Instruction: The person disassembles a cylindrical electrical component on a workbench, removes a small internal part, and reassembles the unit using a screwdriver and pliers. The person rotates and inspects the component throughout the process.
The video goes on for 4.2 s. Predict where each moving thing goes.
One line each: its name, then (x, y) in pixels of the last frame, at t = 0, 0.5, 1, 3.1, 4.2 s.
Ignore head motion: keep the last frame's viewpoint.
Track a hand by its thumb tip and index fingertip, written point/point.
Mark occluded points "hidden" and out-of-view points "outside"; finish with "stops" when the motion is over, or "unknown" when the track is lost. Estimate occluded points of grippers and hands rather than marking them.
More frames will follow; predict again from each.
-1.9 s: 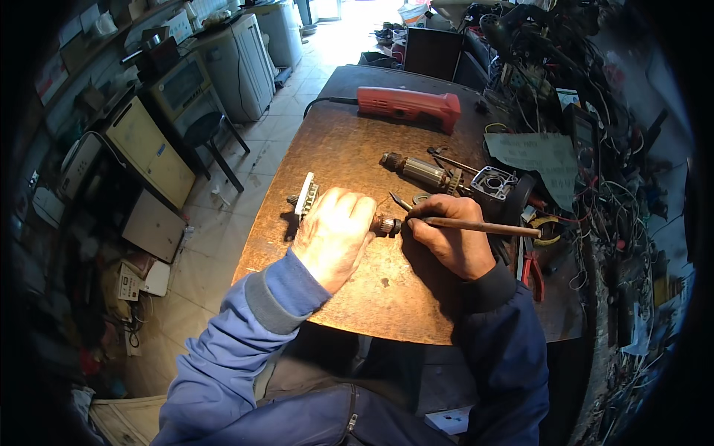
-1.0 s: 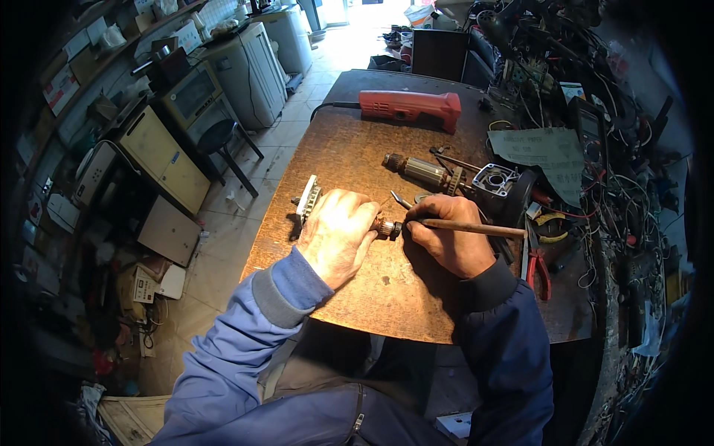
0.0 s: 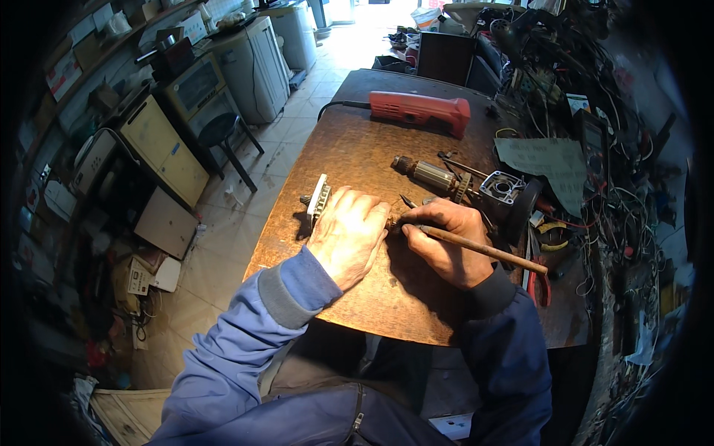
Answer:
wooden-handled brush: (471, 245) (467, 246) (471, 242) (456, 187) (456, 187)
left hand: (379, 230)/(385, 205) (379, 230)/(386, 206) (377, 229)/(385, 203) (380, 219)/(385, 208) (378, 244)/(393, 219)

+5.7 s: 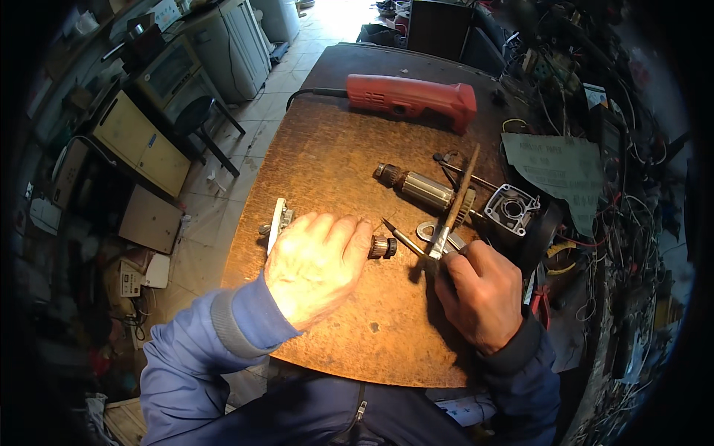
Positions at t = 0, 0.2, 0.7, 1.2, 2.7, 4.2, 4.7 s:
small strip of sandpaper: (453, 252) (451, 252) (447, 253) (473, 279) (389, 255) (388, 253) (403, 252)
left hand: (346, 254)/(362, 224) (347, 254)/(362, 225) (349, 252)/(362, 225) (349, 258)/(363, 227) (341, 257)/(346, 227) (342, 258)/(350, 225) (349, 266)/(351, 230)
right hand: (445, 274)/(453, 268) (442, 276)/(451, 268) (435, 278)/(448, 276) (489, 287)/(490, 273) (403, 275)/(390, 255) (389, 272)/(390, 248) (391, 270)/(392, 239)

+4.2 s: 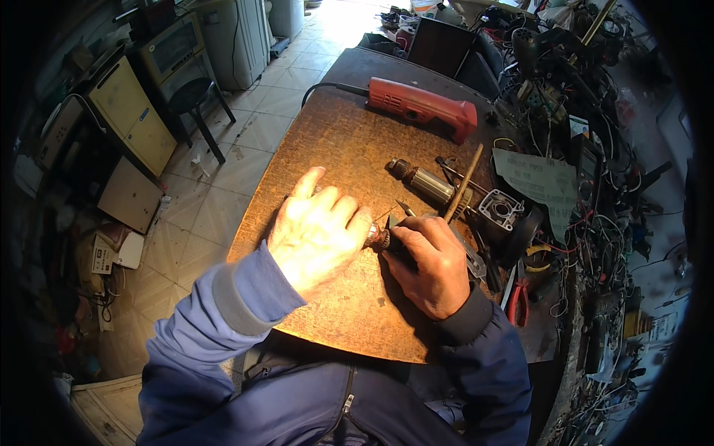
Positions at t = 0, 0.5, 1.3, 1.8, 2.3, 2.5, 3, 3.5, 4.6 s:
motor armature with metal end plate: (332, 226) (340, 221) (344, 222) (345, 229) (346, 227) (344, 227) (346, 228) (357, 236) (368, 255)
small strip of sandpaper: (393, 237) (409, 235) (401, 240) (413, 229) (403, 245) (397, 246) (416, 235) (422, 242) (430, 262)
left hand: (350, 238)/(363, 207) (362, 244)/(371, 209) (363, 249)/(376, 210) (365, 254)/(380, 221) (369, 245)/(378, 213) (364, 250)/(376, 213) (373, 243)/(376, 212) (376, 260)/(381, 223) (380, 281)/(394, 240)
right hand: (393, 254)/(398, 231) (399, 250)/(404, 221) (409, 230)/(410, 226) (408, 229)/(412, 240) (412, 234)/(405, 225) (406, 236)/(404, 224) (405, 244)/(409, 221) (411, 252)/(420, 228) (408, 259)/(422, 247)

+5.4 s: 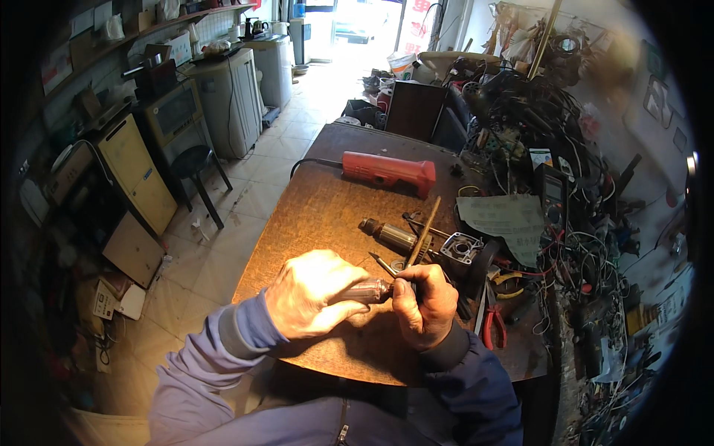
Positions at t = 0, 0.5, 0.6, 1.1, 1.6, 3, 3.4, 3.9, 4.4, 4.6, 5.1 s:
motor armature with metal end plate: (349, 291) (353, 292) (362, 276) (348, 303) (353, 310) (354, 279) (348, 291) (352, 283) stops
small strip of sandpaper: (406, 288) (412, 287) (416, 270) (401, 294) (405, 296) (398, 274) (393, 286) (400, 282) stops
left hand: (361, 312)/(366, 282) (362, 311)/(372, 282) (368, 294)/(378, 264) (362, 323)/(372, 290) (363, 321)/(378, 295) (350, 293)/(362, 261) (361, 311)/(371, 281) (356, 296)/(369, 266) stops
right hand: (387, 287)/(398, 277) (393, 284)/(404, 275) (403, 266)/(409, 262) (385, 297)/(394, 282) (392, 298)/(400, 281) (387, 288)/(393, 267) (385, 297)/(392, 273) (387, 293)/(398, 269) stops

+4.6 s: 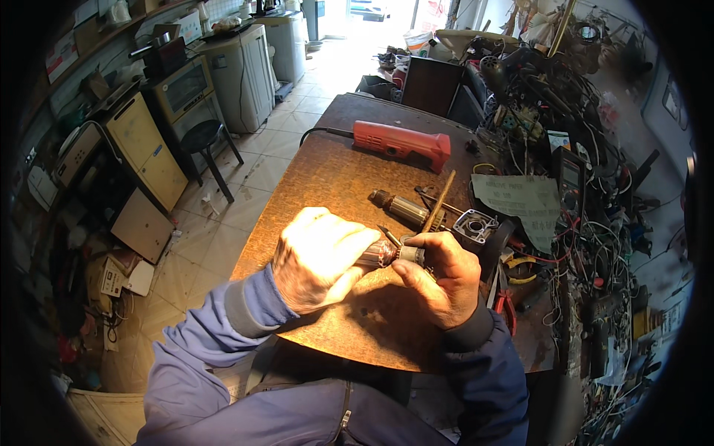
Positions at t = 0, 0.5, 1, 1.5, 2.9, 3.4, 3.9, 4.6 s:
motor armature with metal end plate: (359, 252) (358, 253) (350, 262) (347, 277) (346, 281) (352, 268) (345, 244) (350, 251)
small strip of sandpaper: (409, 254) (408, 252) (401, 259) (401, 268) (396, 277) (416, 242) (420, 234) (403, 260)
left hand: (362, 269)/(377, 238) (360, 271)/(376, 238) (359, 282)/(373, 250) (363, 300)/(374, 266) (353, 303)/(371, 278) (356, 285)/(369, 256) (349, 260)/(355, 231) (353, 266)/(365, 235)
right hand: (394, 266)/(407, 246) (394, 263)/(407, 244) (391, 273)/(400, 248) (389, 284)/(399, 258) (386, 290)/(393, 261) (412, 250)/(411, 247) (429, 227)/(408, 243) (411, 243)/(398, 244)

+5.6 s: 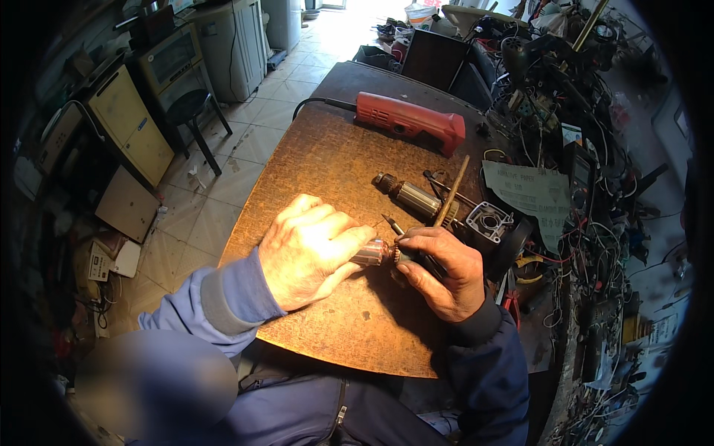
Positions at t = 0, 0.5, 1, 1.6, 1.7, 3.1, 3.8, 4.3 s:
motor armature with metal end plate: (348, 250) (352, 253) (349, 253) (354, 257) (355, 255) (348, 261) (338, 259) (327, 272)
small strip of sandpaper: (406, 254) (413, 256) (411, 258) (413, 264) (417, 263) (390, 242) (364, 235) (362, 244)
left hand: (352, 267)/(367, 235) (362, 270)/(370, 239) (363, 274)/(373, 242) (363, 277)/(377, 242) (362, 273)/(377, 239) (378, 276)/(370, 238) (357, 267)/(348, 220) (333, 260)/(331, 220)
right hand: (402, 267)/(405, 244) (401, 268)/(406, 250) (399, 268)/(406, 254) (401, 274)/(408, 254) (402, 271)/(410, 251) (386, 266)/(386, 242) (364, 255)/(363, 218) (359, 252)/(365, 230)

